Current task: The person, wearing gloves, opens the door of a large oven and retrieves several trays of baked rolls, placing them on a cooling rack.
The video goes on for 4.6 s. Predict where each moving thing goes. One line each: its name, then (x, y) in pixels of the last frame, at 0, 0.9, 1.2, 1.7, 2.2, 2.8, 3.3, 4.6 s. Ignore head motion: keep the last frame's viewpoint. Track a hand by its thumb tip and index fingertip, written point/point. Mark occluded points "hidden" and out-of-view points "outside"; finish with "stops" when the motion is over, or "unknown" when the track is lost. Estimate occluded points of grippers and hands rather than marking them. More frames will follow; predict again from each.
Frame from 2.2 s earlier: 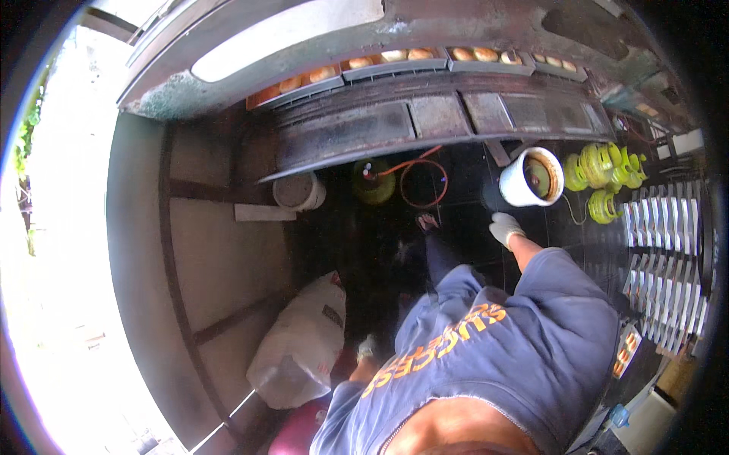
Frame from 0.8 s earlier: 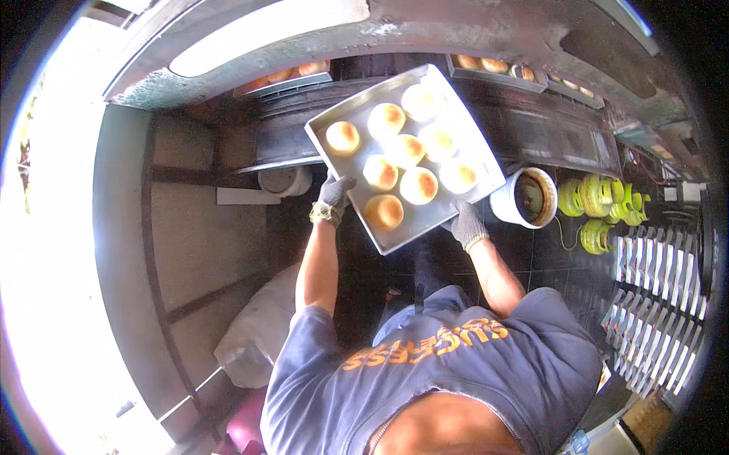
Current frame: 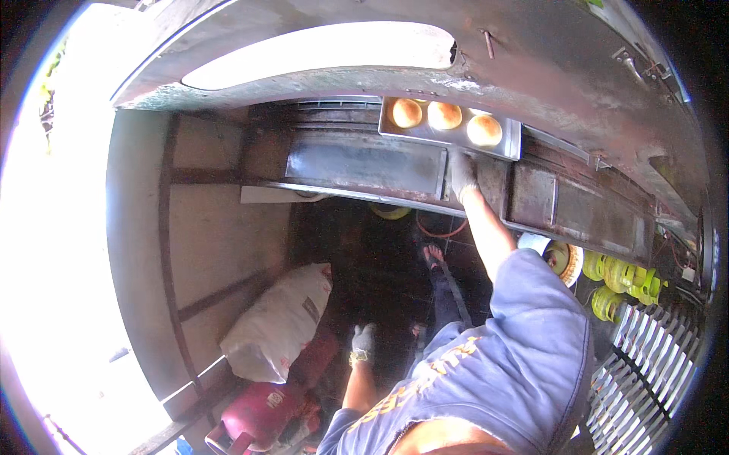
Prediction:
long metal oven door: (484, 182) (484, 182) (484, 182) (484, 182) (515, 201) (569, 156) (613, 389) (613, 389)
metal tray of nine golden rolls: (449, 116) (470, 115) (470, 115) (470, 115) (470, 115) hidden hidden hidden
left hand: (371, 325)/(360, 326) (380, 365)/(374, 358) (387, 403)/(383, 399) (384, 379)/(380, 374) (440, 221)/(451, 219) (459, 136)/(476, 138) (473, 179)/(470, 170) (485, 385)/(486, 377)
right hand: (442, 148)/(449, 140) (483, 368)/(488, 362) (487, 383)/(493, 377) (468, 372)/(471, 364) (575, 220)/(577, 208) (584, 147)/(580, 151) (575, 230)/(579, 224) (430, 442)/(428, 441)

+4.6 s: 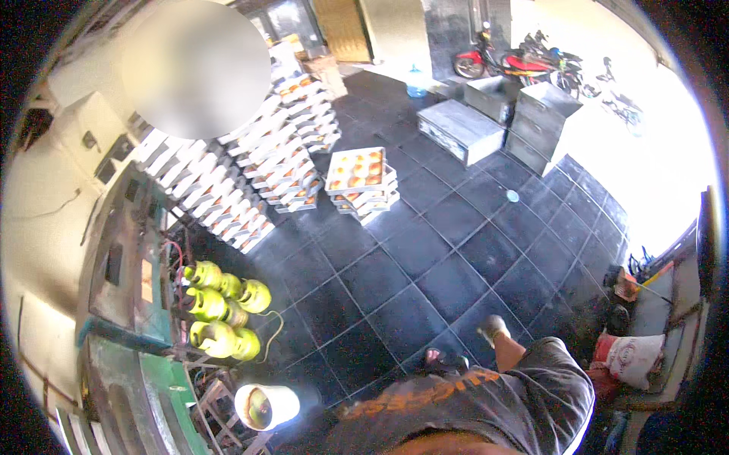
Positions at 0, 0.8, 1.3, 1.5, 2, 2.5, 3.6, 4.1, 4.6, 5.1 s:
left hand: (360, 397)/(357, 397) (426, 216)/(424, 220) (418, 144)/(415, 145) (421, 169)/(419, 174) (404, 139)/(405, 140) (427, 145)/(427, 147) (507, 146)/(507, 150) (514, 177)/(513, 181) (528, 222)/(528, 226) (571, 383)/(570, 382)
right hand: (481, 330)/(485, 327) (529, 284)/(532, 288) (501, 196)/(501, 197) (511, 143)/(511, 144) (457, 118)/(457, 119) (412, 103)/(411, 104) (428, 143)/(428, 145) (432, 199)/(428, 200) (493, 300)/(494, 306) (439, 301)/(437, 302)

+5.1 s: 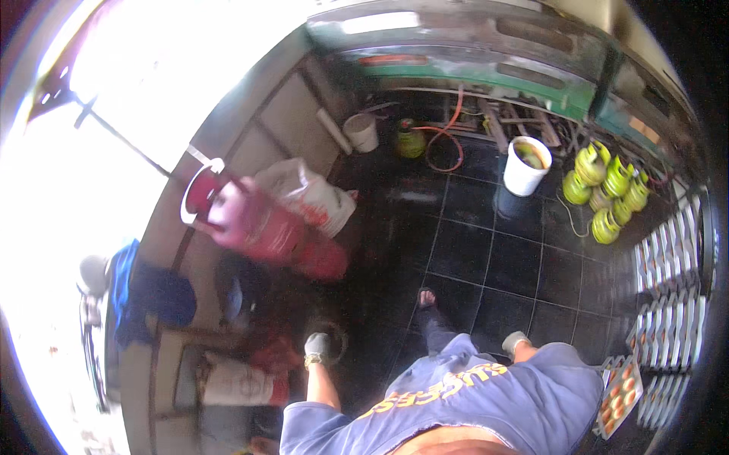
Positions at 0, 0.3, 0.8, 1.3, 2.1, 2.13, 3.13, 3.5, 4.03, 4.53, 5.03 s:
long metal oven door: (473, 71) (473, 71) (473, 71) (467, 63) (470, 75) (470, 77) (466, 85) stops
metal tray of nine golden rolls: hidden hidden hidden hidden hidden hidden hidden (536, 61) (548, 77) (555, 83) (551, 84)
left hand: (326, 341)/(327, 341) (360, 294)/(359, 292) (368, 202)/(365, 204) (421, 87)/(422, 89) (439, 63)/(443, 67) (439, 66)/(444, 69) (419, 195)/(411, 202) (404, 121)/(405, 125) (452, 152)/(452, 154) (457, 140)/(457, 139) (423, 120)/(422, 121)
right hand: (506, 346)/(505, 344) (490, 284)/(491, 284) (487, 192)/(486, 191) (494, 68)/(493, 72) (496, 70)/(499, 72) (497, 73)/(500, 75) (443, 77)/(443, 76) (491, 109)/(492, 110) (536, 86)/(538, 87) (557, 119)/(560, 119) (528, 88)/(530, 90)

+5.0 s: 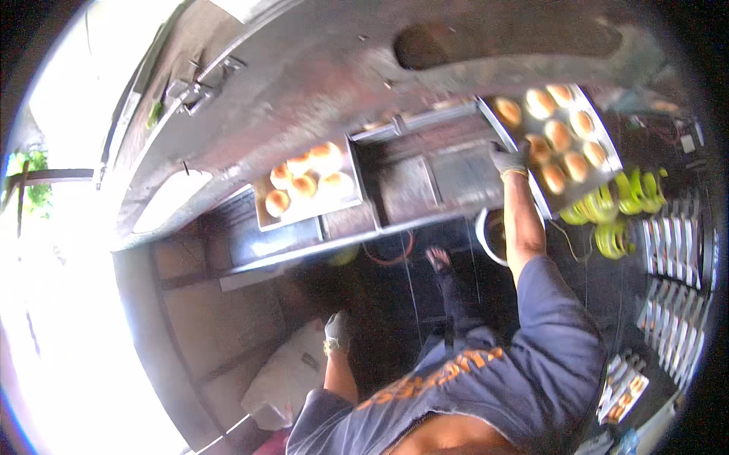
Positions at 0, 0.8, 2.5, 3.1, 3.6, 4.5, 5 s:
metal tray of nine golden rolls: (305, 182) (296, 258) (263, 333) (461, 287) (553, 120) (521, 89) (521, 89)
metal tray of nine golden rolls: (556, 139) (475, 268) (297, 160) stops
left hand: (349, 316)/(348, 313) (314, 295)/(319, 289) (314, 362)/(315, 359) (386, 330)/(403, 317) (548, 173)/(544, 173) (498, 360)/(487, 362) (469, 396)/(466, 393)
right hand: (496, 136)/(498, 130) (478, 316)/(488, 310) (330, 328)/(340, 323) (546, 297)/(542, 295) (599, 138)/(594, 127) (546, 204)/(542, 201) (517, 188)/(514, 182)

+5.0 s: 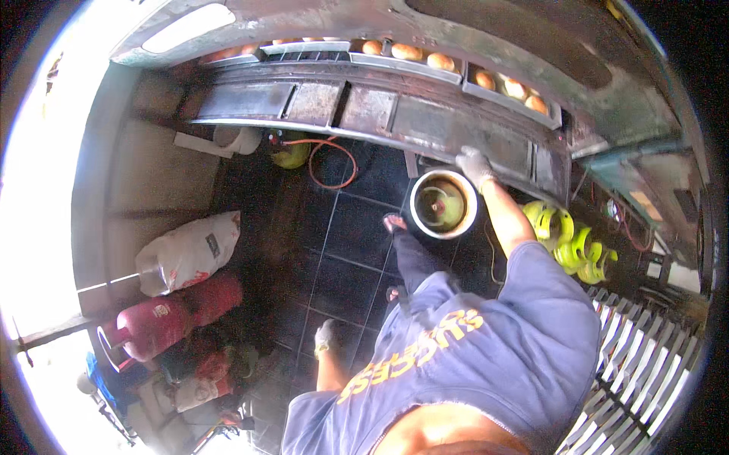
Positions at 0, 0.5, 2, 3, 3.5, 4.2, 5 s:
metal tray of browned rolls: (407, 57) (397, 62) (398, 76) stops
metal tray of flat rolls: (228, 55) (228, 55) (228, 55) (228, 55) (226, 63) (175, 118) (222, 70)
left hand: (334, 329)/(332, 327) (315, 263)/(311, 266) (206, 250)/(207, 252) (191, 249)/(191, 249) (176, 173)/(179, 175) (184, 145)/(190, 146) (172, 175)/(178, 176)
right hand: (460, 160)/(460, 157) (429, 89)/(432, 79) (299, 58)/(312, 50) (241, 149)/(247, 148) (237, 66)/(247, 61) (201, 134)/(210, 128) (230, 75)/(239, 76)

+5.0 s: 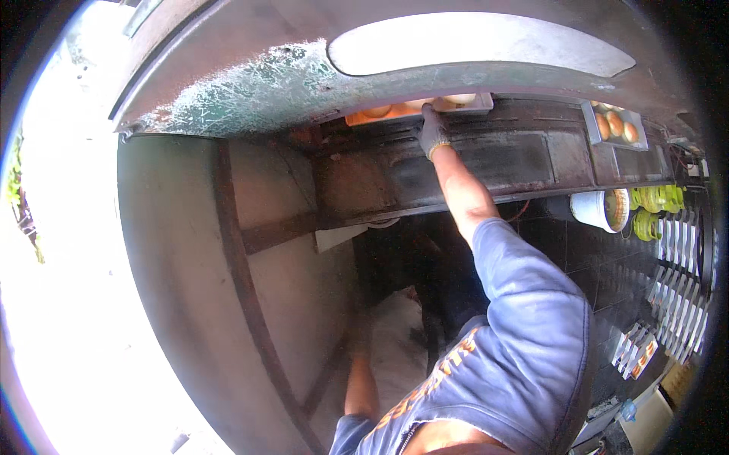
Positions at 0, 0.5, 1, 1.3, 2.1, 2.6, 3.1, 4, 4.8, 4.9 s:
metal tray of flat rolls: (417, 109) (427, 99) (438, 87) stops
left hand: (374, 299)/(373, 293) (388, 314)/(382, 308) (417, 348)/(412, 348) (438, 369)/(432, 365) (563, 290)/(559, 283) (552, 339)/(552, 336) (582, 375)/(581, 373) (550, 333)/(548, 331) (536, 346)/(532, 343) (537, 346)/(533, 342)
right hand: (413, 116)/(419, 114) (417, 162)/(416, 152) (535, 308)/(535, 302) (562, 321)/(562, 319) (610, 239)/(607, 241) (617, 253)/(616, 250) (622, 285)/(620, 279) (568, 134)/(561, 118) (578, 233)/(574, 225) (586, 260)/(580, 250)

